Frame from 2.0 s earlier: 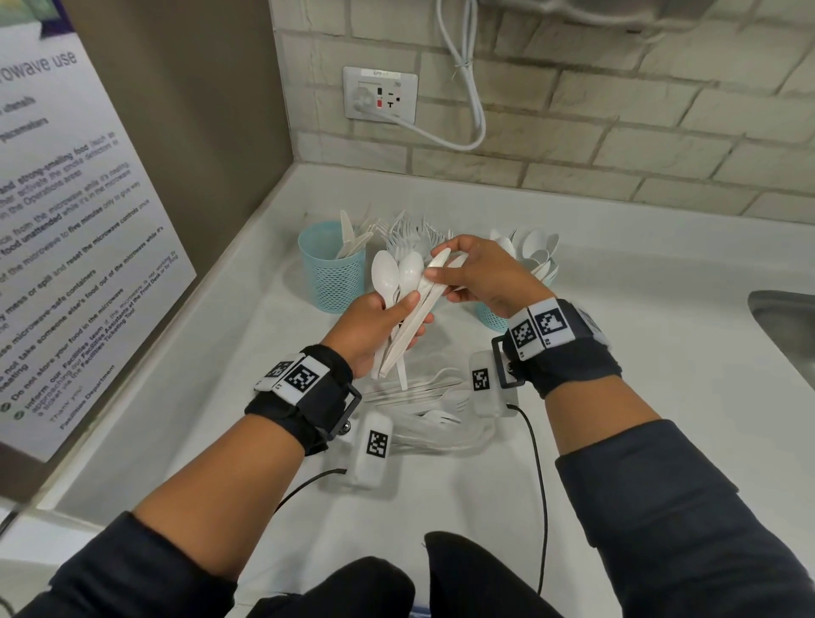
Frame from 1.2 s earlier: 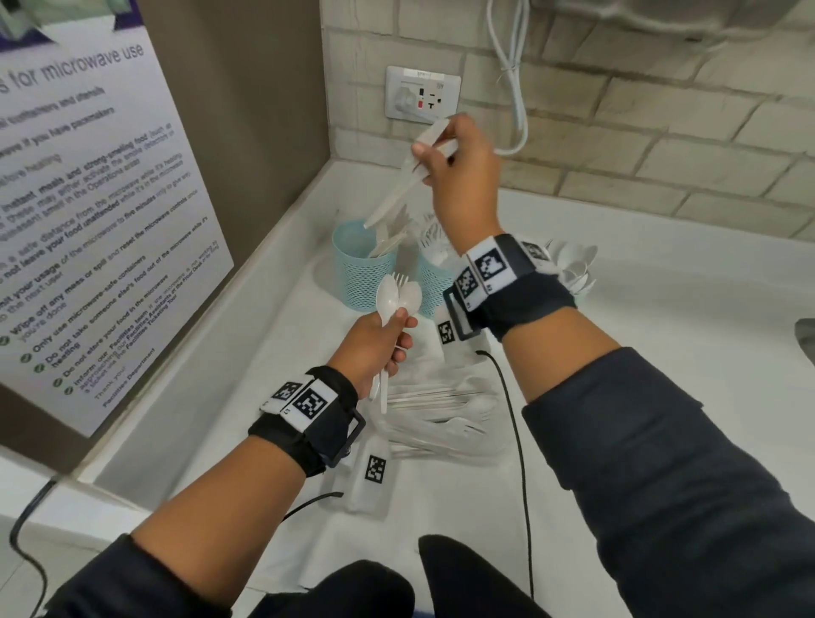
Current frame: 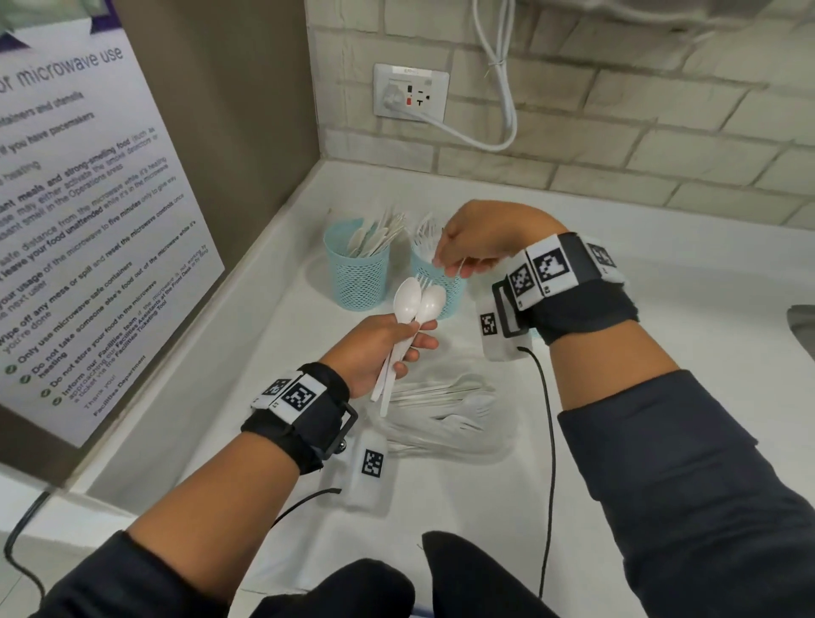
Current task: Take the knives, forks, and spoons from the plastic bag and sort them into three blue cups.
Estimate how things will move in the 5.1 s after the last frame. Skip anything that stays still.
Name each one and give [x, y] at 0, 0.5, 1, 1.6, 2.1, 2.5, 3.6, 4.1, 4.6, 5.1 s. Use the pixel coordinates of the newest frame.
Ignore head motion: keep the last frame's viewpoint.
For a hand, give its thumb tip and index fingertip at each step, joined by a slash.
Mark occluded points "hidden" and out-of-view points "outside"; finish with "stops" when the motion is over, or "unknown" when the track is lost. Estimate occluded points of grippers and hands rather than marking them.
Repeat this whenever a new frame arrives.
white plastic fork: [405, 329] [426, 328] [429, 327] [435, 327] [475, 197] [446, 248] hidden hidden hidden hidden
pair of white plastic spoons: [402, 336] [420, 335] [426, 334] [431, 332] [420, 326] [415, 327] [426, 324] [428, 323] [434, 319] [468, 299]
left hand: [419, 324]/[436, 326] [435, 316]/[454, 320] [440, 316]/[462, 319] [448, 311]/[464, 316] [432, 307]/[450, 311] [424, 304]/[449, 313] [429, 298]/[457, 307] [427, 295]/[449, 304] [437, 287]/[464, 306] [458, 308]/[477, 327]
right hand: [438, 260]/[445, 267] [443, 307]/[455, 301] [444, 298]/[451, 295] [445, 278]/[451, 287] [524, 147]/[512, 148] [467, 229]/[458, 232] [441, 271]/[457, 284] [444, 265]/[444, 265] [444, 263]/[439, 268] [483, 264]/[478, 260]

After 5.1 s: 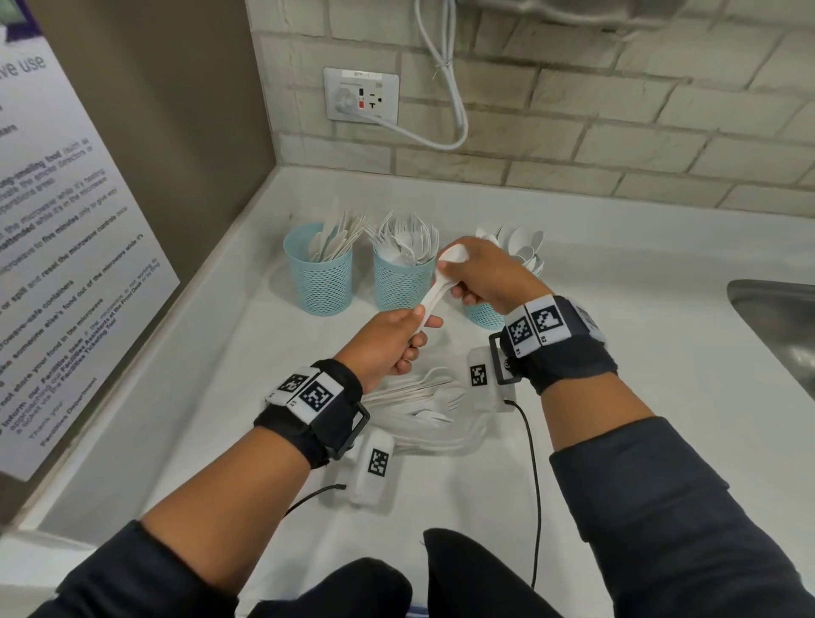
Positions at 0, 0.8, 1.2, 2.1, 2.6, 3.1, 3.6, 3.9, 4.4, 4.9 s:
pair of white plastic spoons: [432, 296] [507, 251] hidden hidden hidden hidden hidden hidden hidden hidden
white plastic fork: hidden hidden hidden hidden hidden hidden [424, 341] [419, 339] [419, 360] [427, 347]
bunch of white plastic knives: hidden hidden hidden hidden hidden [418, 382] [412, 346] [407, 345] [397, 368] [393, 370]
white plastic spoon: hidden hidden hidden hidden hidden hidden [411, 341] [404, 338] [393, 361] [385, 361]
left hand: [422, 305]/[442, 322] [416, 394]/[406, 373] [416, 402]/[407, 380] [421, 415]/[420, 383] [422, 413]/[410, 391] [420, 388]/[399, 390] [435, 330]/[441, 341] [434, 322]/[441, 327] [424, 359]/[435, 356] [415, 354]/[423, 347]
right hand: [443, 260]/[438, 256] [527, 242]/[516, 233] [494, 228]/[495, 207] [459, 367]/[439, 343] [459, 364]/[443, 345] [465, 357]/[449, 344] [454, 249]/[441, 277] [431, 311]/[430, 300] [421, 336]/[417, 311] [428, 312]/[424, 298]

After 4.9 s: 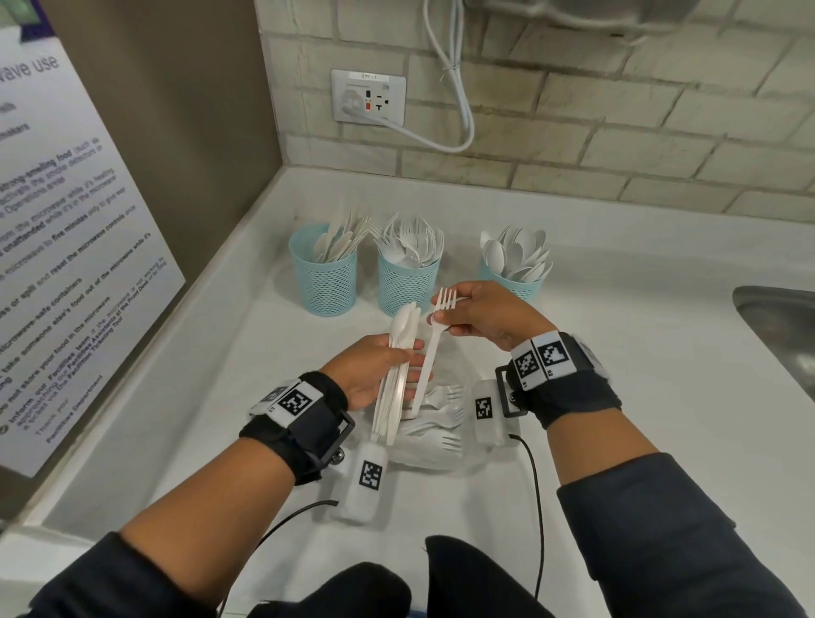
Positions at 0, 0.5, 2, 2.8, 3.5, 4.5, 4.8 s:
white plastic fork: [430, 349] [434, 301] hidden hidden hidden hidden hidden
bunch of white plastic knives: [396, 372] [396, 357] [395, 353] [397, 347] [394, 345] [372, 192] [339, 191]
white plastic spoon: [388, 363] [382, 351] [373, 349] [371, 353] [373, 356] [336, 346] [326, 348]
left hand: [418, 356]/[427, 349] [408, 328]/[418, 334] [408, 336]/[414, 326] [394, 324]/[413, 332] [393, 328]/[419, 334] [332, 294]/[369, 307] [335, 303]/[354, 321]
right hand: [432, 314]/[429, 300] [459, 241]/[442, 245] [393, 311]/[423, 319] [399, 306]/[396, 291] [394, 300]/[388, 283] [398, 144]/[402, 137] [357, 156]/[360, 127]

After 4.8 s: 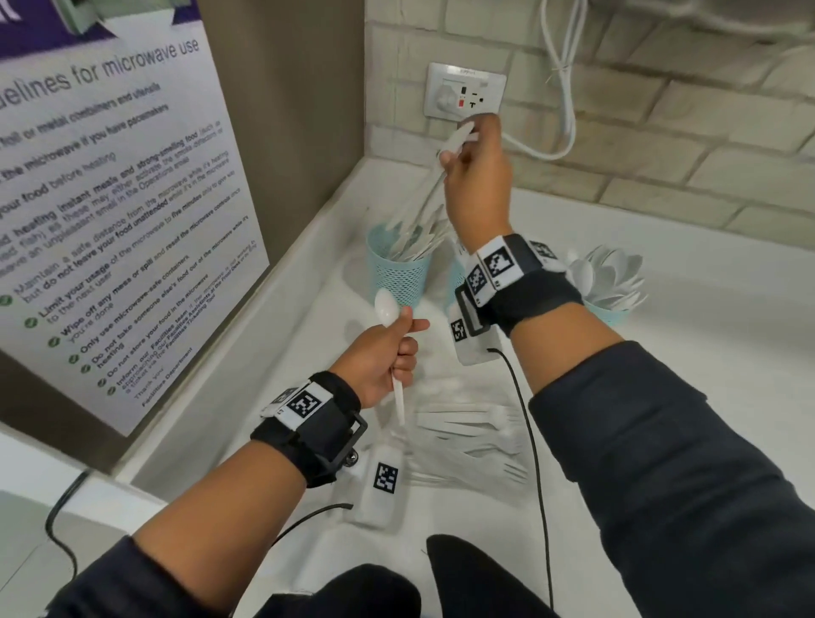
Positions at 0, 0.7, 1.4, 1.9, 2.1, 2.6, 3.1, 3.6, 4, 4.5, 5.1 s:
clear plastic bag of cutlery: [466, 441] [466, 441] [466, 441] [466, 441] [466, 441] [466, 441] [470, 421] [472, 424] [476, 425] [482, 423] [488, 423]
bunch of white plastic knives: [430, 191] [424, 234] [430, 236] [430, 236] [430, 236] hidden hidden hidden hidden hidden hidden
white plastic spoon: [393, 349] [413, 340] [543, 281] [625, 274] hidden hidden hidden hidden hidden hidden hidden
bunch of white plastic forks: hidden hidden hidden hidden hidden hidden hidden hidden [480, 390] [488, 382] [485, 360]
left hand: [409, 305]/[425, 326] [421, 325]/[432, 324] [503, 326]/[515, 337] [481, 428]/[484, 395] [482, 436]/[483, 399] [472, 412]/[471, 394] [464, 396]/[467, 378] [472, 397]/[463, 385] [471, 402]/[458, 392] [488, 391]/[492, 379] [492, 357]/[507, 360]
right hand: [454, 157]/[463, 127] [459, 214]/[449, 209] [555, 234]/[558, 245] [670, 215]/[658, 231] [612, 263]/[612, 273] [527, 330]/[523, 331] [530, 399]/[505, 376] [543, 402]/[513, 375] [550, 400]/[518, 378] [533, 403]/[528, 357] [522, 341]/[516, 328]

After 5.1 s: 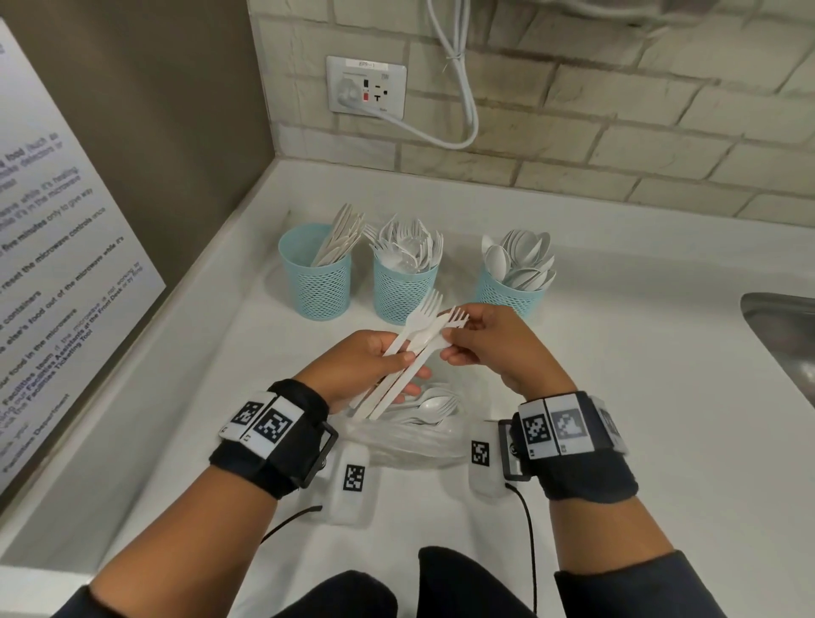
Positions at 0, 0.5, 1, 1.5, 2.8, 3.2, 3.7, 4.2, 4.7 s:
bunch of white plastic forks: [410, 357] [415, 356] [471, 195] [419, 219] hidden hidden hidden hidden hidden
white plastic knife: [402, 363] [396, 374] [389, 361] [384, 357] [386, 356] [393, 343] [386, 197] [328, 244] hidden
left hand: [415, 353]/[430, 354] [418, 359]/[432, 363] [399, 351]/[413, 350] [394, 345]/[407, 344] [398, 343]/[410, 343] [404, 324]/[415, 327] [405, 361]/[409, 361] [404, 416]/[399, 379] [408, 412]/[399, 389]
right hand: [444, 333]/[437, 321] [425, 313]/[429, 309] [511, 146]/[510, 152] [434, 174]/[435, 178] [380, 229]/[376, 200] [396, 237]/[410, 242] [423, 134]/[412, 129] [340, 236]/[317, 229] [394, 273]/[379, 292]

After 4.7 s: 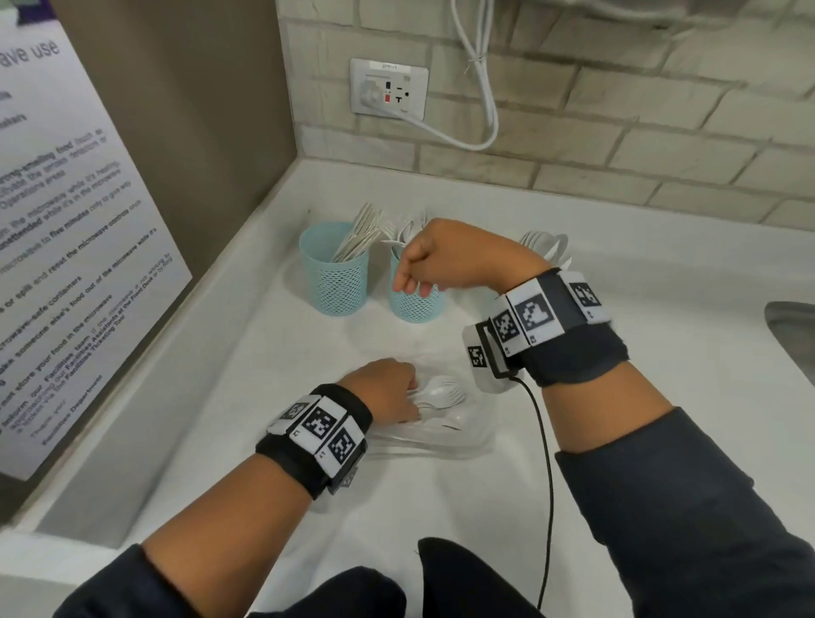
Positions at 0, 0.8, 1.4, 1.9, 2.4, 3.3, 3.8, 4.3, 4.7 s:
white plastic spoon: hidden hidden [418, 371] [426, 343] [538, 228] hidden hidden hidden hidden
bunch of white plastic forks: hidden [426, 390] [417, 366] [409, 346] [424, 338] [424, 344] [420, 339] [441, 279] [439, 263]
left hand: [421, 408]/[412, 385] [415, 403]/[407, 399] [441, 377]/[431, 371] [435, 335]/[440, 338] [447, 322]/[453, 337] [438, 333]/[452, 337] [431, 322]/[446, 327] [423, 300]/[439, 323] [420, 280]/[434, 319]
right hand: [411, 269]/[396, 288] [472, 380]/[461, 369] [432, 359]/[441, 356] [444, 315]/[437, 304] [605, 172]/[594, 161] [473, 242]/[474, 230] [427, 286]/[428, 286] [445, 237]/[443, 240] [430, 229]/[446, 211]

